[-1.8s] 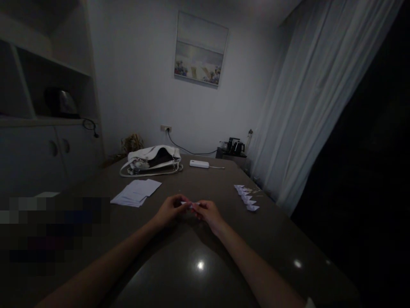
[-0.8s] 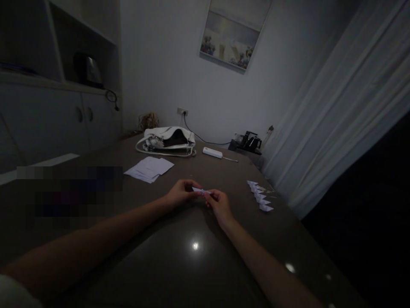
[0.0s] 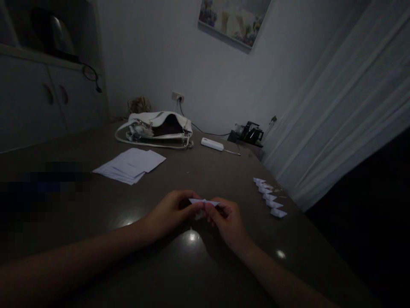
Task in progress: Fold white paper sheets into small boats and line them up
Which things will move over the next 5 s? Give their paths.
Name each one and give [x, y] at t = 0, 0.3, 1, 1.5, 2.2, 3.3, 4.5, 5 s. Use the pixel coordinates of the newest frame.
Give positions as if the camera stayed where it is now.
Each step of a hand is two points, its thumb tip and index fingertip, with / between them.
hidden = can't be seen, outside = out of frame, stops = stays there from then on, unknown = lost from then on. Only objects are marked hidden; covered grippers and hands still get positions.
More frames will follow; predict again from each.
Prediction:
white paper boat: [204, 204] [202, 202] [205, 201] [205, 211] [205, 210] [198, 222] [199, 216] [203, 213]
left hand: [204, 203]/[204, 208] [204, 206]/[201, 209] [205, 199]/[199, 211] [210, 208]/[199, 221] [207, 204]/[196, 226] [210, 213]/[202, 234] [207, 207]/[203, 222] [207, 208]/[200, 218]
right hand: [205, 203]/[203, 213] [205, 203]/[201, 209] [208, 201]/[203, 211] [208, 201]/[203, 216] [212, 199]/[208, 220] [208, 205]/[206, 228] [205, 205]/[203, 221] [208, 203]/[207, 217]

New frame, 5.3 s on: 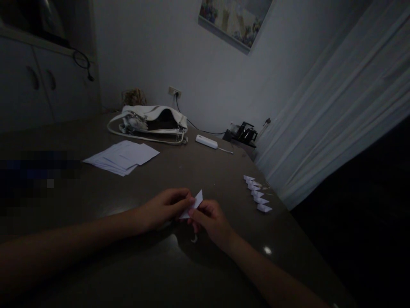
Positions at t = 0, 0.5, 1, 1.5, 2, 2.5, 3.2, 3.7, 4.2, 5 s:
white paper boat: [193, 204] [192, 206] [188, 207] [191, 205] [193, 209] [194, 207] [196, 202] [196, 200] [196, 193] [194, 193]
left hand: [198, 201]/[190, 212] [198, 203]/[191, 211] [197, 210]/[194, 222] [196, 204]/[191, 218] [198, 203]/[194, 223] [198, 201]/[189, 221] [196, 197]/[184, 218] [198, 202]/[197, 199] [196, 203]/[194, 201] [196, 202]/[192, 202]
right hand: [187, 210]/[189, 222] [192, 205]/[194, 217] [192, 204]/[196, 212] [196, 197]/[194, 212] [194, 199]/[190, 216] [196, 197]/[194, 214] [202, 192]/[201, 212] [204, 191]/[201, 207] [197, 194]/[196, 198] [193, 196]/[192, 201]

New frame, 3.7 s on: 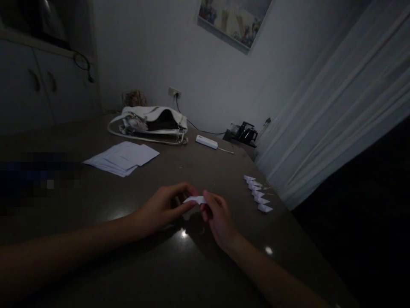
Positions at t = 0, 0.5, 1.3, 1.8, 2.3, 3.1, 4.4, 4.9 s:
right hand: [204, 191]/[201, 207] [197, 195]/[197, 199] [194, 197]/[192, 201] [194, 198]/[191, 202] [195, 200]/[194, 204] [197, 199]/[196, 199] [195, 199]/[194, 201] [196, 200]/[206, 204]

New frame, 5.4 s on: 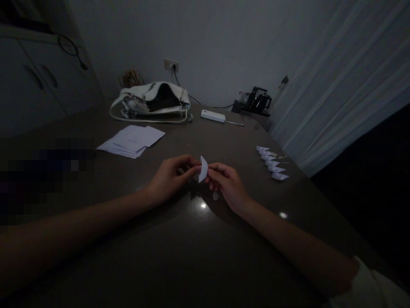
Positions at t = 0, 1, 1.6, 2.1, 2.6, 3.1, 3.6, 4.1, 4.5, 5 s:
left hand: [203, 169]/[202, 169] [201, 177]/[198, 178] [200, 177]/[204, 170] [200, 177]/[199, 175] [199, 179]/[201, 173] [201, 178]/[199, 175] [200, 178]/[199, 177] [208, 187]/[206, 157] [204, 176]/[203, 158] [204, 171]/[203, 179]
right hand: [207, 170]/[205, 170] [202, 172]/[202, 177] [207, 168]/[209, 178] [202, 174]/[202, 177] [202, 175]/[201, 176] [203, 174]/[201, 177] [202, 175]/[200, 176] [206, 169]/[206, 173] stops

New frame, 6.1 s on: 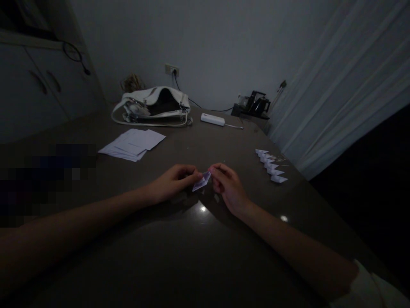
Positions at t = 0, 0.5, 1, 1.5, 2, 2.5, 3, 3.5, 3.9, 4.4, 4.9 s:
white paper boat: [202, 181] [216, 165] [298, 182] [287, 186] stops
left hand: [204, 174]/[197, 186] [202, 169]/[199, 184] [206, 174]/[201, 186] [206, 175]/[202, 188] [207, 175]/[201, 188] [206, 176]/[200, 189] [204, 177]/[199, 189] [203, 182]/[200, 190] [209, 220]/[190, 219] [209, 218]/[191, 217] [209, 215]/[191, 215]
right hand: [210, 168]/[210, 172] [223, 155]/[224, 162] [302, 175]/[301, 181] [293, 182]/[293, 187] [292, 182]/[292, 188] [291, 181]/[292, 189] [300, 179]/[300, 184] [243, 178]/[243, 181] [152, 162]/[155, 135] [153, 147]/[146, 138] [149, 156]/[150, 132]

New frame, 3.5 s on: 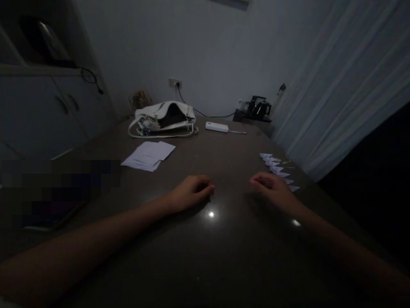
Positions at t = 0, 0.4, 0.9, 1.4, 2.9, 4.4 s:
white paper sheet: [165, 150] [162, 150] [158, 151] [163, 153] [228, 156] [210, 187]
left hand: [215, 187]/[212, 195] [223, 221]/[206, 221] [223, 219]/[206, 219] [222, 216]/[206, 218] [204, 166]/[204, 168] [212, 180]/[211, 178]
right hand: [251, 182]/[251, 185] [166, 171]/[167, 147] [166, 157]/[159, 150] [163, 166]/[163, 144] [230, 166]/[230, 166] [222, 180]/[214, 183]

